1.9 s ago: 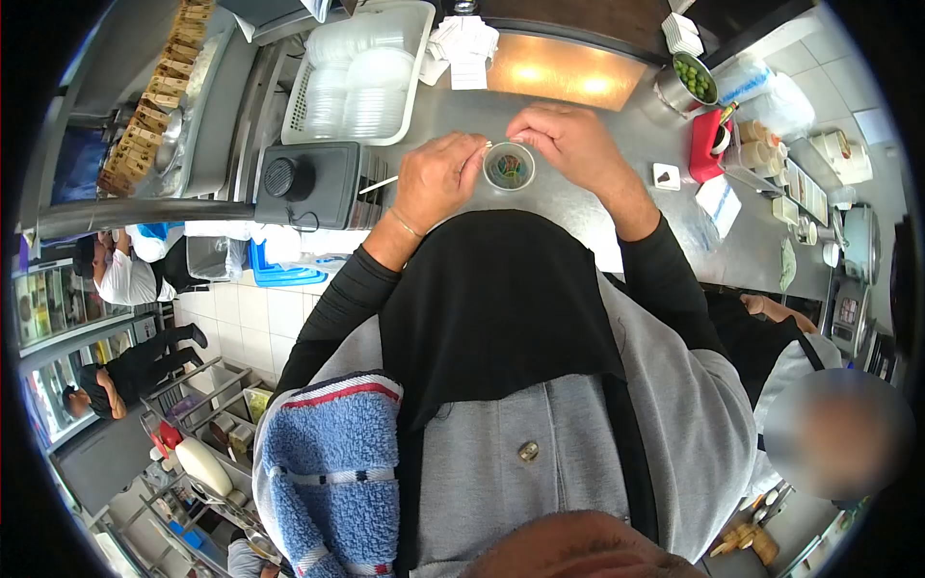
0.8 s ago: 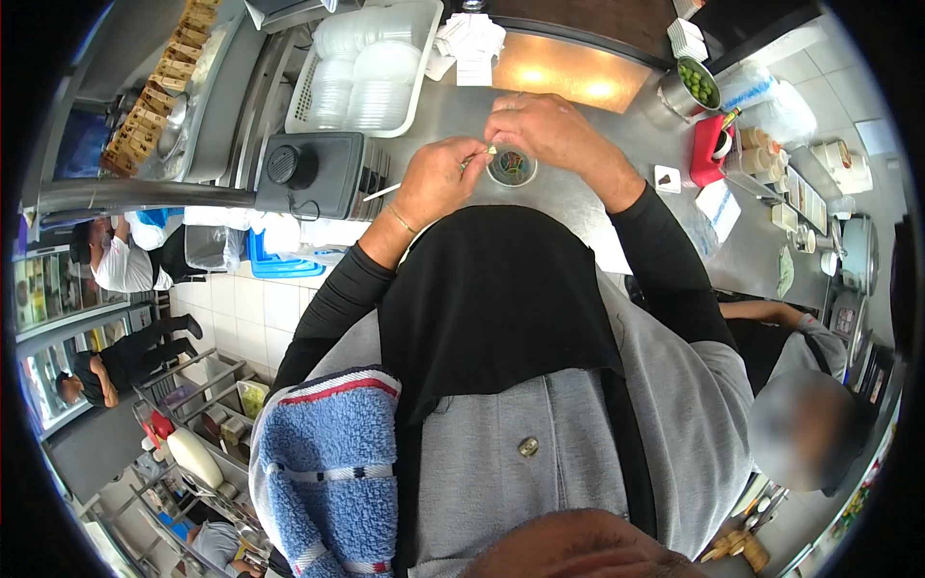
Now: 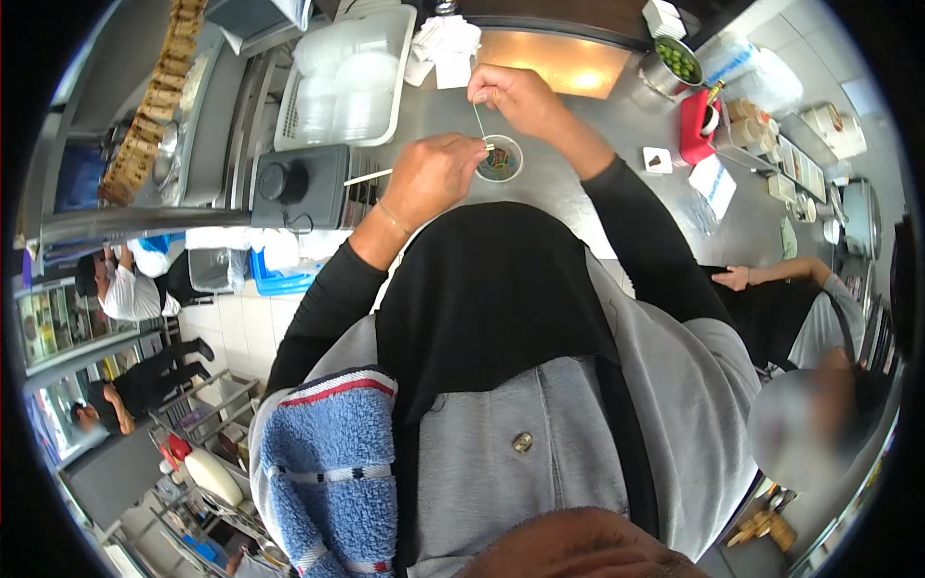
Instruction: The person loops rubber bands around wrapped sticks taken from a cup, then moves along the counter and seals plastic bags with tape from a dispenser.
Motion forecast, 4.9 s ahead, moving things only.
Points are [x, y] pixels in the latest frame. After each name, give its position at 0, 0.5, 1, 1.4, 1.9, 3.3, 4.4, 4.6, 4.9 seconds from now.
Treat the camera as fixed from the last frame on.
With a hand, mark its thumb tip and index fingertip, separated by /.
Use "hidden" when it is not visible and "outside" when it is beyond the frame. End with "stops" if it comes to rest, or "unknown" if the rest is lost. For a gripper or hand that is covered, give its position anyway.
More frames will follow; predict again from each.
thin pale stick: [419, 163] [402, 129] [411, 129] [393, 127] [399, 134] [432, 118] [385, 106] [406, 107] [390, 117]
green rubber band: [480, 123] [473, 108] [485, 118] [471, 119] [475, 108] [490, 93] [462, 102] [480, 86] [466, 89]
left hand: [482, 156]/[479, 150] [466, 112]/[466, 107] [474, 125]/[475, 119] [455, 121]/[457, 112] [463, 128]/[467, 120] [487, 119]/[489, 112] [450, 94]/[449, 87] [468, 97]/[468, 92] [453, 107]/[450, 102]
right hand: [474, 97]/[474, 95] [477, 135]/[476, 132] [494, 115]/[499, 117] [480, 134]/[490, 135] [480, 100]/[486, 101] [485, 81]/[485, 80] [474, 128]/[472, 130] [483, 40]/[481, 52] [479, 65]/[477, 72]

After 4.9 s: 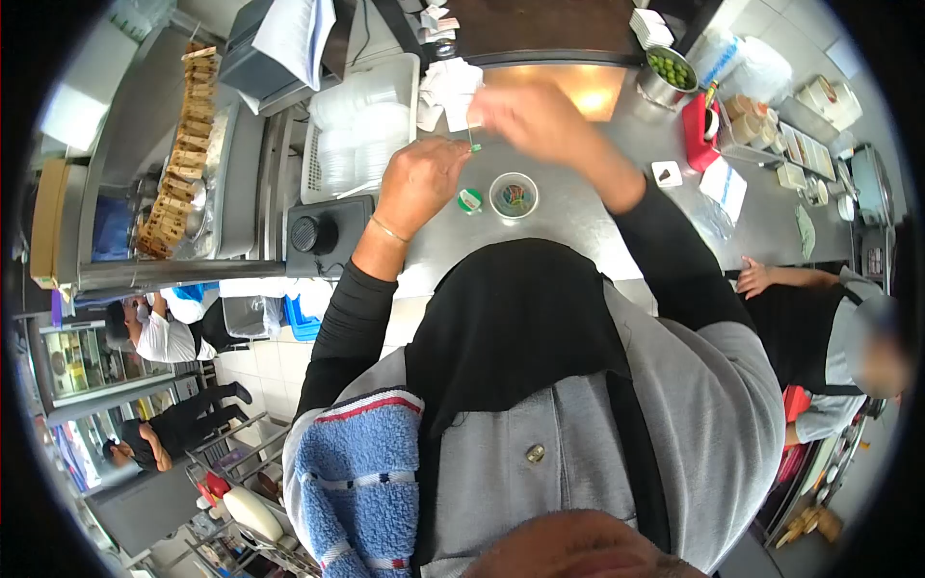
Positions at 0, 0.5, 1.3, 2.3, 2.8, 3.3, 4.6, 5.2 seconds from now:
thin pale stick: [408, 171] [413, 166] [397, 168] [418, 180] [431, 180] [414, 189] [455, 164] [481, 172]
green rubber band: [473, 139] [474, 132] [448, 131] [450, 141] [456, 140] [473, 157] [441, 119] [451, 138]
left hand: [463, 156]/[460, 151] [466, 150]/[466, 142] [440, 137]/[439, 130] [443, 155]/[447, 141] [447, 150]/[461, 140] [457, 171]/[466, 158] [446, 134]/[444, 121] [448, 148]/[447, 150]
right hand: [481, 115]/[481, 121] [463, 92]/[468, 98] [463, 161]/[460, 153] [463, 132]/[461, 135] [470, 136]/[468, 139] [478, 145]/[477, 141] [453, 118]/[440, 114] [458, 137]/[447, 137]

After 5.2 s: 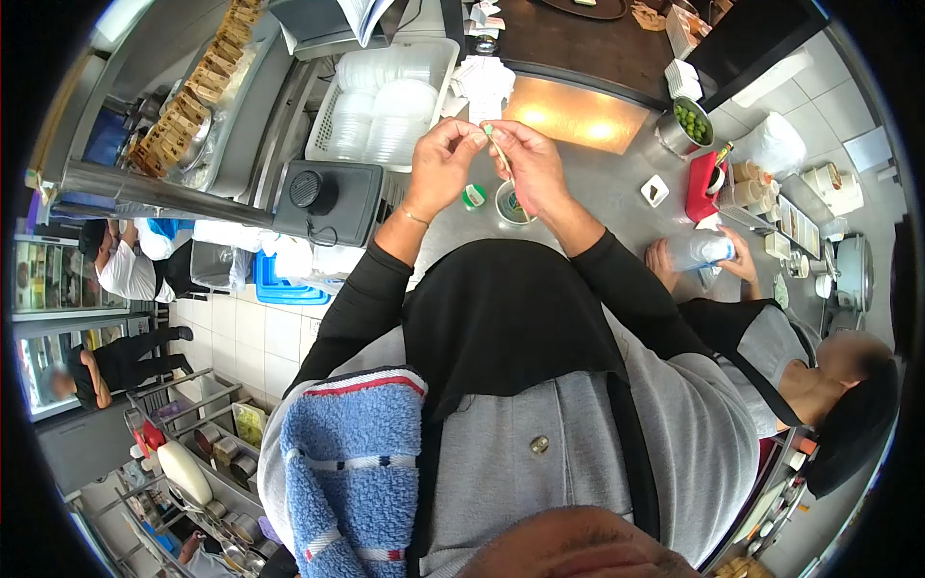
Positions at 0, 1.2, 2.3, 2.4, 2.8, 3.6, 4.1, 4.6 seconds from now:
thin pale stick: [507, 171] [451, 158] [493, 179] [495, 179] [486, 184] [462, 179] [464, 179] [469, 191]
green rubber band: [487, 130] [459, 131] [508, 163] [508, 165] [491, 162] [470, 158] [476, 159] [493, 176]
left hand: [482, 139]/[480, 140] [468, 144]/[474, 138] [520, 180]/[518, 179] [519, 176]/[516, 180] [509, 181]/[509, 186] [464, 169]/[477, 164] [471, 171]/[476, 161] [482, 187]/[489, 177]
right hand: [496, 131]/[484, 128] [535, 199]/[534, 200] [530, 179]/[529, 182] [530, 177]/[531, 179] [508, 177]/[510, 181] [535, 174]/[529, 170] [522, 175]/[518, 162] [507, 179]/[505, 165]

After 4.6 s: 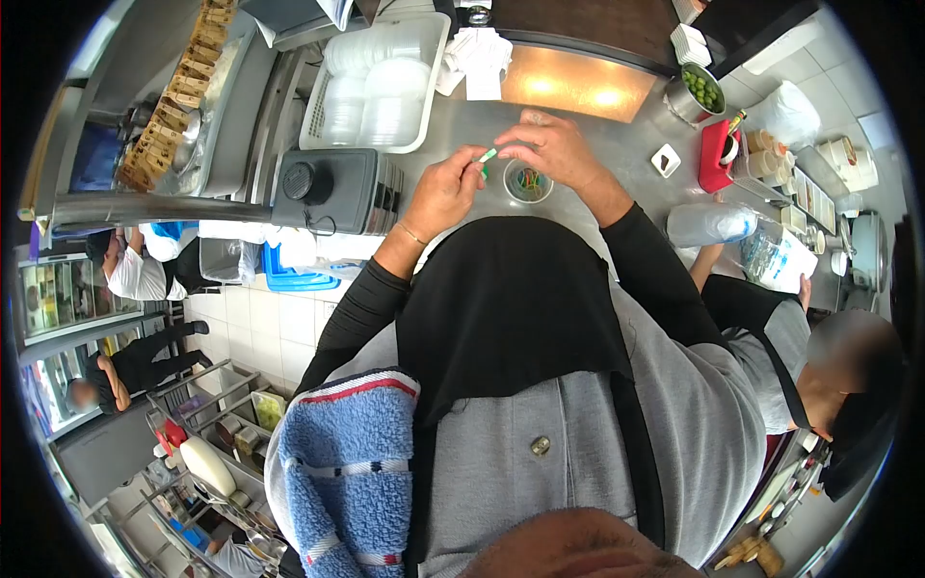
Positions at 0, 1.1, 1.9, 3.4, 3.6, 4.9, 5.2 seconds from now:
thin pale stick: [465, 171] [467, 166] [452, 158] [442, 186] [442, 190] [458, 171] [464, 170]
green rubber band: [490, 153] [487, 147] [463, 135] [495, 159] [498, 165] [468, 148] [476, 149]
blue rubber band: hidden hidden hidden hidden hidden [523, 155] [504, 163]
left hand: [478, 166]/[486, 154] [478, 162]/[482, 150] [461, 151]/[462, 140] [488, 169]/[492, 155] [490, 174]/[492, 161] [492, 174]/[491, 151] [498, 166]/[499, 157]
right hand: [505, 156]/[502, 140] [513, 154]/[507, 117] [537, 129]/[526, 114] [509, 159]/[501, 149] [512, 165]/[505, 154] [517, 145]/[506, 130] [506, 156]/[499, 139]

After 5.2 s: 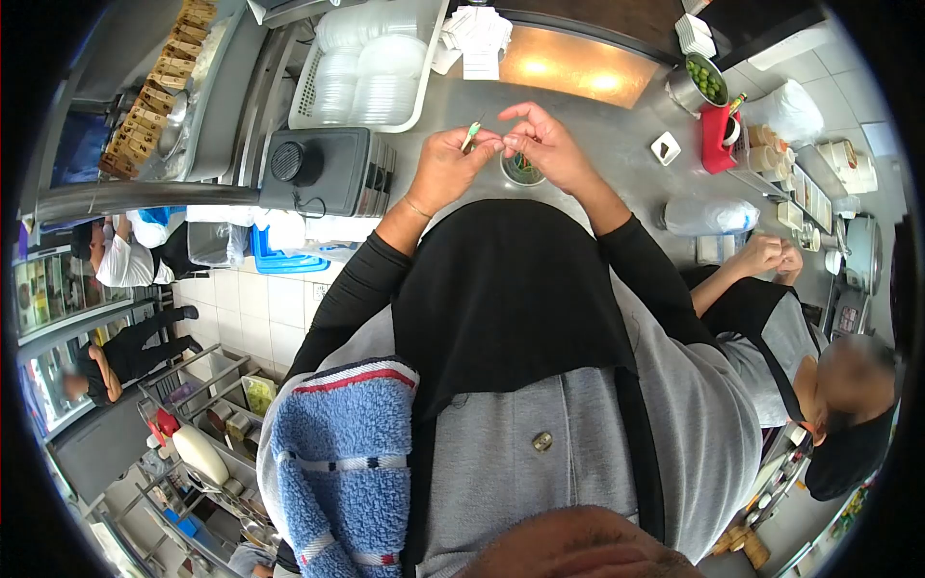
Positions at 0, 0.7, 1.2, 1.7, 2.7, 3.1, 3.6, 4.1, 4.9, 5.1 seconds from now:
thin pale stick: [461, 150] [436, 174] [431, 174] [429, 177] [447, 171] [437, 176] [434, 176] [431, 177] [417, 148] [417, 148]
green rubber band: [474, 129] [489, 145] [491, 153] [492, 151] [495, 146] [491, 151] [493, 154] [487, 140] [477, 115] [485, 119]
blue rubber band: [503, 144] [507, 141] [503, 142] [496, 147] [508, 140] [486, 152] [485, 154] [483, 144] [480, 130] [477, 126]
left hand: [497, 148]/[498, 138] [480, 151]/[487, 135] [481, 161]/[487, 151] [488, 165]/[484, 156] [483, 153]/[489, 149] [482, 157]/[486, 152] [479, 159]/[480, 161] [484, 166]/[478, 169] [466, 125]/[463, 120] [467, 132]/[464, 126]
right hand: [505, 138]/[499, 120] [516, 138]/[516, 130] [503, 149]/[500, 142] [500, 153]/[495, 143] [508, 129]/[506, 129] [503, 143]/[502, 139] [496, 148]/[496, 143] [492, 154]/[491, 151] [486, 142]/[485, 141] [490, 138]/[491, 134]

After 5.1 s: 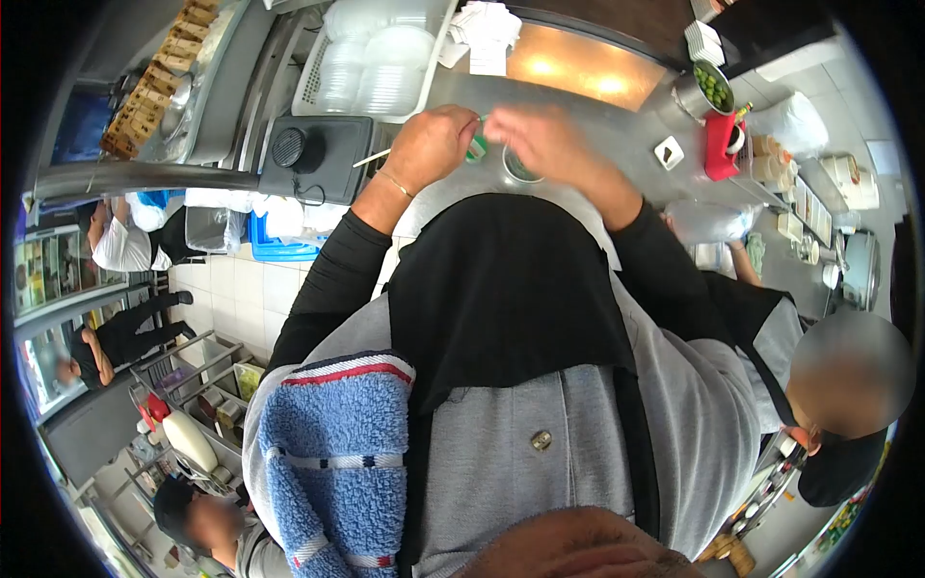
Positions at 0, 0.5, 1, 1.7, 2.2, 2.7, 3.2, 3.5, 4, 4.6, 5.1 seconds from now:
thin pale stick: [421, 139] [439, 135] [421, 113] [439, 126] [434, 116] [419, 116] [419, 117] [421, 103] [449, 122] [435, 118] [432, 122]
green rubber band: [491, 113] [513, 125] [501, 98] [521, 119] [513, 105] [496, 101] [495, 104] [500, 80] [505, 102] [480, 89] [506, 101]
blue rubber band: [483, 120] [500, 106] [491, 100] [508, 110] [500, 105] [487, 122] [489, 104] [490, 99] [498, 105] [475, 92] [500, 104]
left hand: [472, 125]/[469, 120] [493, 132]/[494, 125] [485, 109]/[483, 103] [501, 127]/[498, 122] [499, 114]/[495, 107] [478, 106]/[476, 103] [478, 114]/[475, 108] [481, 89]/[479, 86] [493, 111]/[495, 109] [472, 100]/[473, 98] [492, 111]/[490, 105]
right hand: [495, 132]/[496, 129] [494, 88]/[501, 92] [493, 120]/[491, 122] [501, 93]/[502, 94] [501, 116]/[496, 119] [488, 149]/[491, 149] [497, 123]/[501, 122] [490, 150]/[490, 153] [501, 109]/[493, 94] [514, 128]/[511, 126] [503, 119]/[500, 124]

